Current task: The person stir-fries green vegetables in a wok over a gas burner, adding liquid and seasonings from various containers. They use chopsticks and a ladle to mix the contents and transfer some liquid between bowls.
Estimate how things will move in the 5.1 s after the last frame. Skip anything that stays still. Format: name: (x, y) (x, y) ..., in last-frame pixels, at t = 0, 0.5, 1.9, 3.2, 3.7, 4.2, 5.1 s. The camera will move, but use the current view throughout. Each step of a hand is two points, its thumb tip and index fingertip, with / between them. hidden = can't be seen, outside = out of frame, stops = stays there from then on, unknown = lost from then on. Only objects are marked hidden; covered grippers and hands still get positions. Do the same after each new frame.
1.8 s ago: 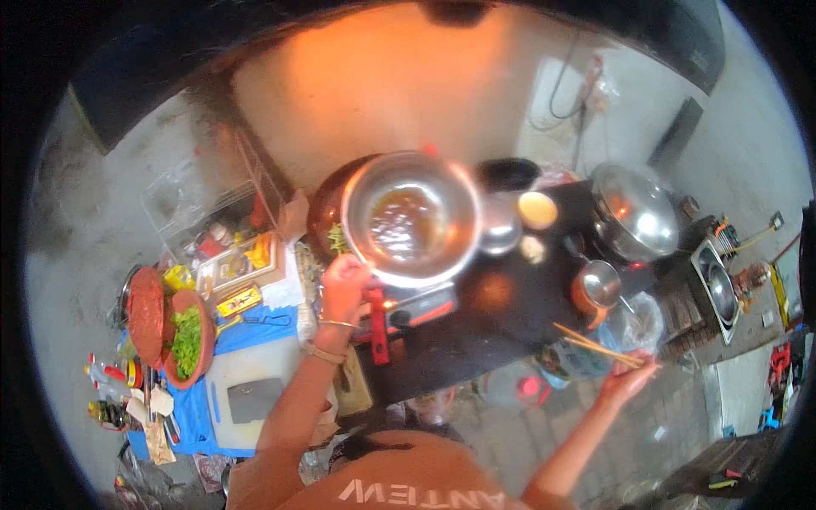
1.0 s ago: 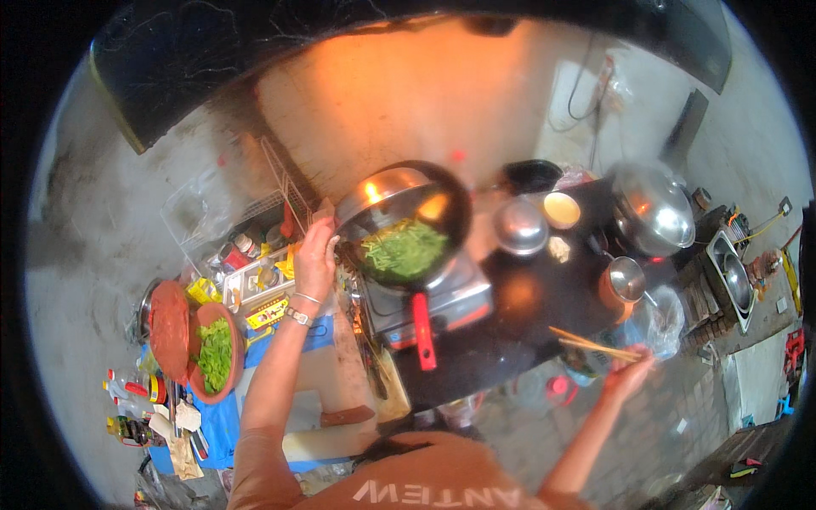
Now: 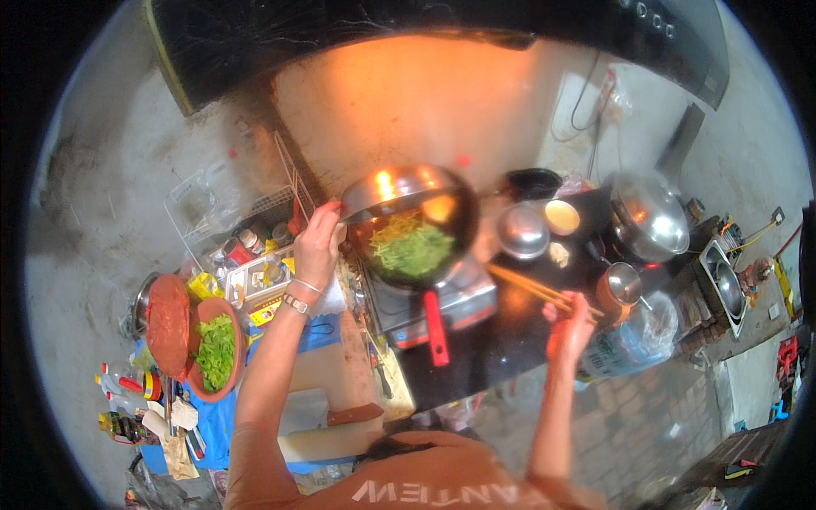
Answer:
steel mixing bowl: (396, 201) (404, 204) (355, 211) (380, 188) (380, 181) (379, 182) (361, 189)
pair of wooden chopsticks: (542, 291) hidden (422, 264) (446, 238) (439, 227) (431, 228) (430, 239)
left hand: (338, 225)/(337, 219) (347, 234)/(349, 224) (324, 246)/(318, 253) (333, 227)/(328, 233) (335, 221)/(330, 225) (336, 224)/(331, 228) (331, 227)/(326, 231)
right hand: (583, 295)/(567, 294) (399, 247)/(401, 245) (447, 264)/(442, 263) (489, 247)/(479, 245) (479, 238)/(470, 236) (476, 244)/(467, 241) (472, 255)/(464, 253)

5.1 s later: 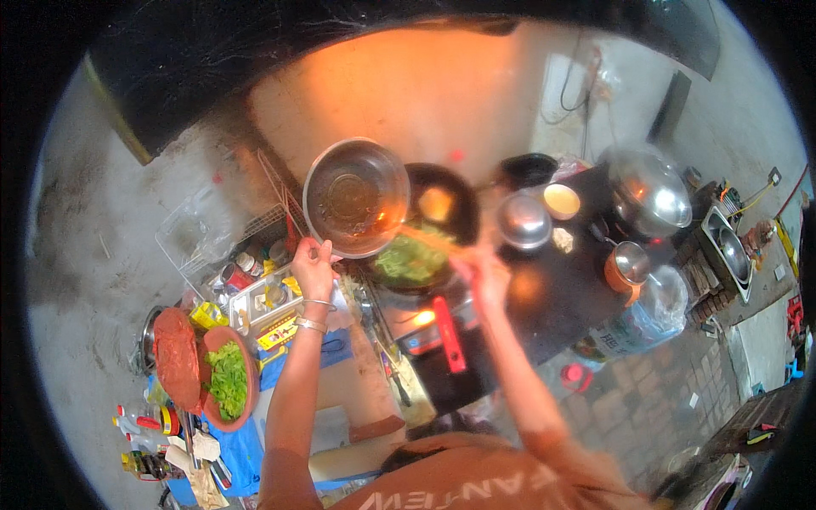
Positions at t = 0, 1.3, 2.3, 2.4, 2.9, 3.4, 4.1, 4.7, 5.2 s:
steel mixing bowl: (356, 198) (359, 216) (358, 216) (356, 226) (348, 246) (353, 239) (565, 317) (559, 287) (559, 287)
pair of wooden chopsticks: (433, 241) (443, 217) (443, 239) (448, 233) (454, 239) (470, 252) (641, 315) (562, 313) hidden
black wok with red handle: (421, 229) (421, 229) (421, 229) (421, 229) (421, 229) (421, 229) (421, 229) (421, 229) (393, 241)
left hand: (329, 241)/(324, 246) (333, 263)/(329, 270) (336, 256)/(331, 263) (334, 263)/(329, 270) (324, 284)/(328, 281) (332, 294)/(329, 301) (553, 345)/(550, 349) (434, 346)/(473, 335) (491, 333)/(508, 340)
right hand: (479, 253)/(470, 251) (483, 217)/(476, 219) (476, 248)/(473, 248) (496, 246)/(487, 245) (496, 246)/(489, 246) (508, 252)/(500, 251) (673, 348)/(666, 340) (565, 345)/(560, 329) (568, 332)/(570, 322)

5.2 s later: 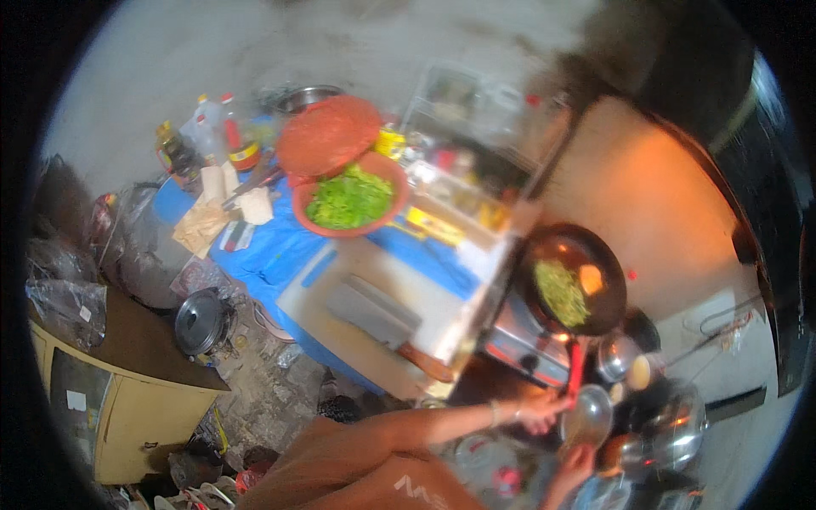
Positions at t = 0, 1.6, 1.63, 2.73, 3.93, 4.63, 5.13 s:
oil bottle with red cap and yellow-red label: (238, 136) (269, 96) (276, 93) (525, 283) (526, 248) (536, 253) (536, 252)
left hand: (569, 396)/(559, 411) (259, 63)/(257, 76) (269, 63)/(267, 76) (555, 273)/(542, 272) (555, 253)/(543, 245) (558, 261)/(547, 254) (560, 261)/(551, 252)
right hand: (580, 447)/(586, 443) (455, 338)/(460, 350) (457, 330)/(464, 341) (587, 286)/(600, 292) (576, 446)/(565, 446) (531, 451)/(521, 451) (528, 448)/(517, 449)

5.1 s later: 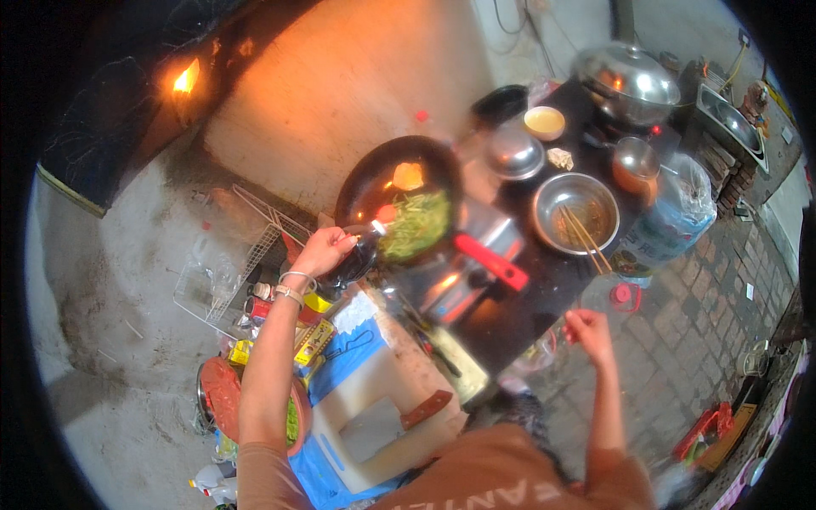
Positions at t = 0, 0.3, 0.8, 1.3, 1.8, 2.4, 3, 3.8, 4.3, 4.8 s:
oil bottle with red cap and yellow-red label: (342, 265) (342, 266) (342, 273) (352, 323) (212, 431) (234, 455) (222, 467) stops
left hand: (354, 242)/(342, 251) (353, 241)/(343, 251) (345, 238)/(336, 254) (311, 320)/(322, 330) (186, 449)/(190, 446) (218, 462)/(223, 458) (212, 472)/(211, 467) (477, 283)/(480, 303) (473, 275)/(478, 288) (469, 277)/(475, 288)
right hand: (569, 313)/(566, 325) (570, 314)/(567, 326) (566, 307)/(563, 317) (320, 307)/(272, 279) (182, 447)/(157, 411) (502, 270)/(527, 249) (491, 244)/(513, 238) (576, 321)/(574, 325) (581, 378)/(574, 382) (579, 386)/(571, 391)

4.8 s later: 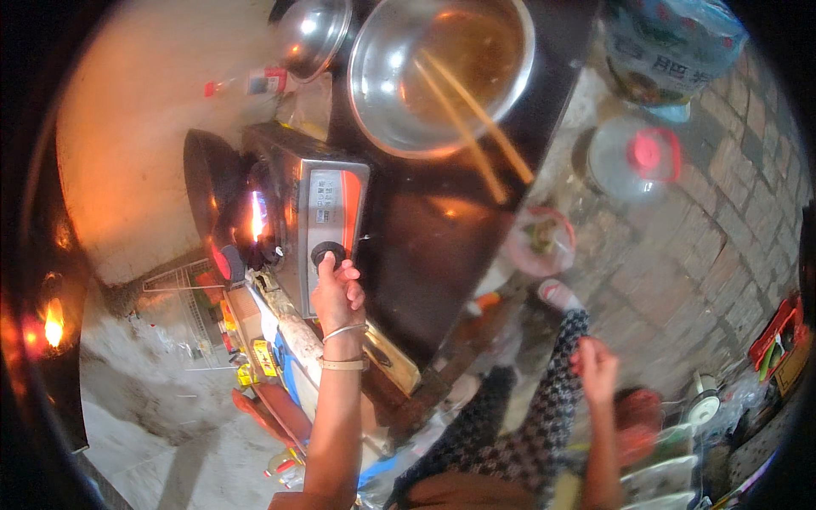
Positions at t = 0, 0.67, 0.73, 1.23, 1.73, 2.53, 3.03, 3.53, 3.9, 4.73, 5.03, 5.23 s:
red plastic lid: (260, 418) (260, 418) (260, 418) (260, 418) (260, 418) (260, 418) (260, 418) (260, 418) (260, 418) (256, 405) (242, 421) (259, 412)
left hand: (327, 255)/(346, 263) (327, 255)/(344, 264) (327, 255)/(344, 264) (220, 288)/(273, 250) (244, 246)/(261, 242) (379, 329)/(403, 327) (414, 388)/(439, 384) (478, 433)/(492, 418) (342, 425)/(350, 418) (266, 437)/(268, 436) (248, 445)/(251, 437) (269, 429)/(279, 426)
right hand: (586, 341)/(578, 344) (588, 342)/(580, 347) (589, 343)/(580, 348) (601, 341)/(592, 344) (617, 253)/(608, 255) (519, 95)/(522, 144) (615, 175)/(625, 227) (655, 227)/(661, 240) (623, 244)/(642, 244) (483, 419)/(500, 412) (489, 406)/(509, 400) (510, 397)/(526, 399)

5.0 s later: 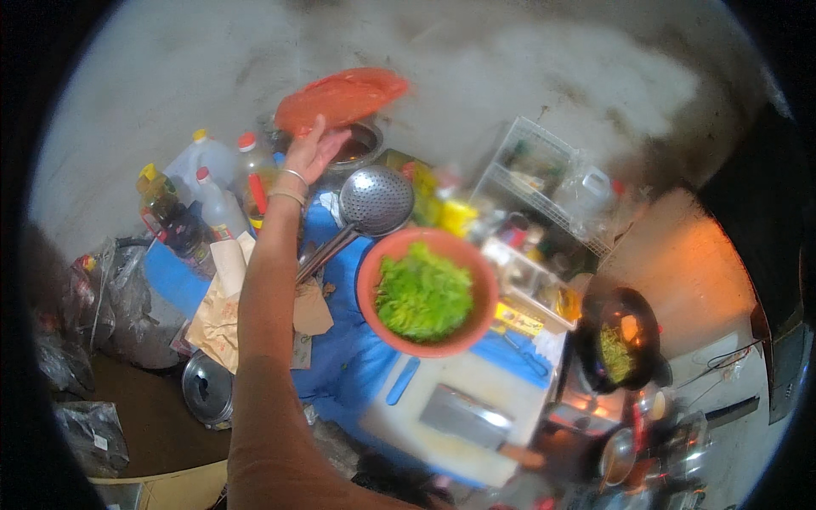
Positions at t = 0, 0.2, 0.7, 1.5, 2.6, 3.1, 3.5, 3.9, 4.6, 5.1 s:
red plastic lid: (342, 99) (336, 130) (336, 130) (336, 130) (336, 130) (336, 130) (336, 130) (336, 130) hidden hidden
domed steel pot lid: (689, 444) (689, 444) (689, 444) (689, 444) (689, 444) (689, 444) (689, 444) (689, 444) (686, 442) (714, 460)
left hand: (326, 124)/(331, 128) (343, 181)/(332, 190) (357, 195)/(356, 196) outside outside outside outside outside (703, 425)/(704, 418) (731, 445)/(734, 437)
right hand: (502, 506)/(493, 509) (493, 508)/outside (468, 484)/(466, 495) outside unknown

